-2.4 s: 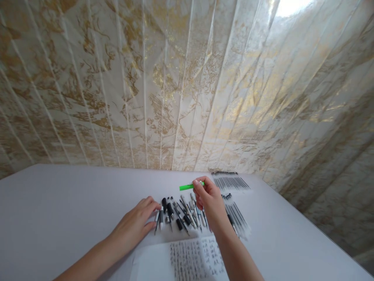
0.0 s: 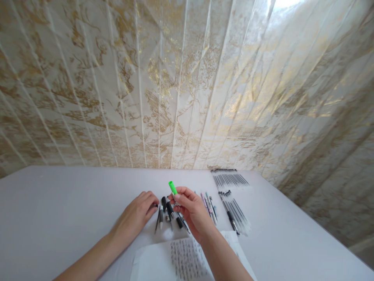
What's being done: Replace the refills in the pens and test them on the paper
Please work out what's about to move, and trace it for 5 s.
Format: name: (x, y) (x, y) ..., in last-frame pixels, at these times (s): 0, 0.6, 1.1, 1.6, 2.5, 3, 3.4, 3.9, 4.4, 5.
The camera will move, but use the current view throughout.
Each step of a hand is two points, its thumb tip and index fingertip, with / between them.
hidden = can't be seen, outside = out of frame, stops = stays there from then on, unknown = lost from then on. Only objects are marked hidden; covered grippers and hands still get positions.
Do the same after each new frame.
green pen barrel: (174, 190) (169, 198) (165, 200) (179, 188) (189, 192) (198, 187) (195, 189) (193, 189) (193, 189) (187, 192)
small black pen insert: (157, 205) (157, 192) (160, 193) hidden hidden hidden hidden hidden hidden hidden
thin black ink refill: (157, 222) (157, 222) (157, 222) (157, 222) (175, 201) (179, 191) (176, 194) (175, 194) (174, 194) (172, 197)
grey and white pen grip section: (161, 217) (161, 217) (161, 217) (161, 217) (161, 217) (161, 217) (161, 213) (151, 210) (155, 203) (161, 201)
left hand: (157, 207)/(158, 210) (155, 191)/(158, 194) (157, 194)/(161, 192) (153, 223)/(151, 226) (169, 208)/(166, 211) (157, 216)/(155, 218) (158, 213)/(154, 216) (151, 213)/(149, 217) (158, 205)/(161, 205) (163, 204)/(167, 198)
right hand: (175, 195)/(175, 192) (170, 204)/(171, 201) (166, 206)/(169, 202) (179, 193)/(179, 191) (180, 190)/(180, 196) (189, 185)/(188, 189) (185, 188)/(184, 191) (183, 189)/(184, 192) (183, 189)/(182, 192) (177, 194)/(177, 196)

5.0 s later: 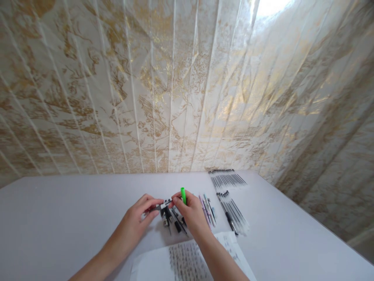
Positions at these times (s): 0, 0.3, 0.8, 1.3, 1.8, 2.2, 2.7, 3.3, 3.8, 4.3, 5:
green pen barrel: (183, 196) (178, 201) (168, 203) (164, 208) (165, 211) (164, 211) (158, 209) (160, 213) (158, 209) (165, 212) (162, 201)
thin black ink refill: (169, 202) (165, 201) (142, 194) (145, 199) hidden hidden hidden hidden hidden hidden hidden
grey and white pen grip section: (158, 207) (153, 203) (130, 193) (131, 194) (142, 200) (142, 200) (144, 199) (144, 202) (146, 199) (149, 199) (138, 196)
left hand: (160, 209)/(164, 203) (155, 201)/(156, 199) (134, 190)/(133, 189) (137, 190)/(135, 190) (147, 196)/(145, 201) (148, 194)/(147, 201) (149, 194)/(154, 195) (148, 196)/(151, 197) (148, 197)/(152, 193) (149, 199)/(151, 192) (142, 193)/(139, 194)
right hand: (174, 198)/(174, 200) (165, 202)/(164, 202) (167, 205)/(168, 209) (164, 213)/(164, 212) (162, 214)/(163, 214) (160, 214)/(163, 216) (158, 211)/(158, 221) (154, 217)/(161, 215) (157, 210)/(160, 217) (158, 215)/(163, 212) (166, 209)/(166, 205)

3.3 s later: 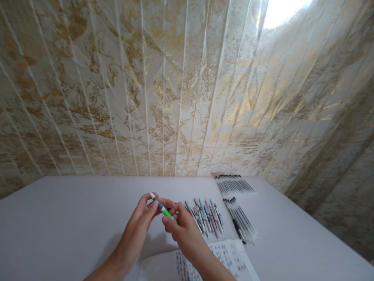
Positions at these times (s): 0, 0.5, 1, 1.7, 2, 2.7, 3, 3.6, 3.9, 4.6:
green pen barrel: (169, 215) (168, 211) (174, 214) (171, 204) (173, 202) (173, 202) (173, 201) (188, 196) (189, 199) (189, 203)
grey and white pen grip section: (158, 203) (159, 200) (161, 201) (152, 197) (153, 197) (154, 197) (155, 195) (169, 204) (179, 220) (185, 226)
left hand: (158, 198)/(161, 199) (159, 199)/(162, 195) (160, 201)/(161, 194) (153, 195)/(150, 195) (154, 196)/(151, 195) (152, 194)/(150, 199) (151, 193)/(152, 190) (165, 207)/(164, 206) (179, 226)/(175, 232) (185, 232)/(189, 232)
right hand: (164, 219)/(169, 217) (166, 212)/(169, 219) (168, 217)/(172, 214) (175, 211)/(175, 207) (175, 207)/(176, 207) (176, 205)/(177, 210) (177, 203)/(176, 211) (190, 191)/(189, 191) (189, 194)/(189, 182) (188, 196)/(188, 187)

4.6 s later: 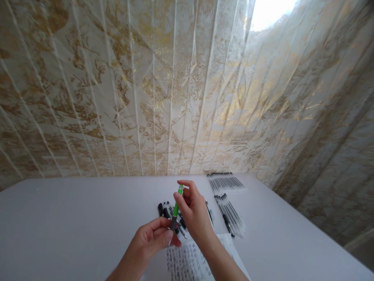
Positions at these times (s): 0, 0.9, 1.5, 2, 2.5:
green pen barrel: (178, 201) (199, 267) (199, 270) stops
grey and white pen grip section: (174, 223) (181, 268) (181, 272) (180, 273) (180, 275)
left hand: (174, 229)/(178, 229) (151, 274)/(160, 265) (152, 276)/(159, 270) stops
right hand: (178, 194)/(178, 185) (175, 268)/(180, 270) (175, 271)/(182, 276) (175, 274)/(182, 278) (174, 274)/(182, 279)

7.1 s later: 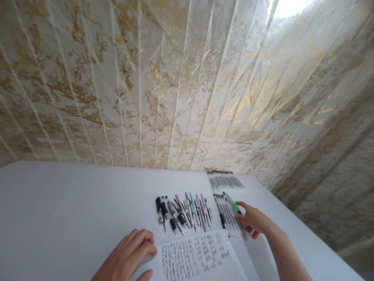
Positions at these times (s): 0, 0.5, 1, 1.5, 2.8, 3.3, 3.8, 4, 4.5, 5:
black pen barrel with refill: (158, 206) (158, 206) (158, 206) (158, 206) (143, 205) (146, 203) (153, 214) (156, 213) (156, 208) (149, 201)
black pen grip section: (164, 208) (164, 208) (164, 208) (164, 208) (158, 213) (162, 209) (159, 213) (173, 187) (185, 184) (179, 200)
right hand: (237, 214)/(236, 205) (248, 238)/(239, 210) (245, 220)/(244, 210) (193, 197)/(190, 198) (160, 218)/(165, 213) (159, 219)/(164, 220) (155, 222)/(161, 222) (166, 192)/(169, 200) (181, 190)/(187, 203) (182, 203)/(176, 198)

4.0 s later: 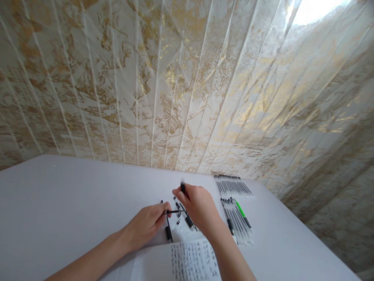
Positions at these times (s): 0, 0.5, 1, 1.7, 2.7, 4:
black pen barrel with refill: (165, 212) (165, 207) (159, 200) (161, 205) (150, 193) (149, 194)
black pen grip section: (183, 188) (197, 186) (189, 201) (178, 203) (188, 189) (176, 193)
left hand: (166, 213)/(169, 220) (168, 209)/(172, 214) (157, 201)/(163, 204) (157, 206)/(165, 210) (158, 194)/(168, 190) (157, 198)/(155, 204)
right hand: (178, 192)/(180, 200) (194, 192)/(199, 204) (193, 204)/(187, 199) (184, 205)/(182, 201) (191, 191)/(191, 190) (178, 197)/(179, 196)

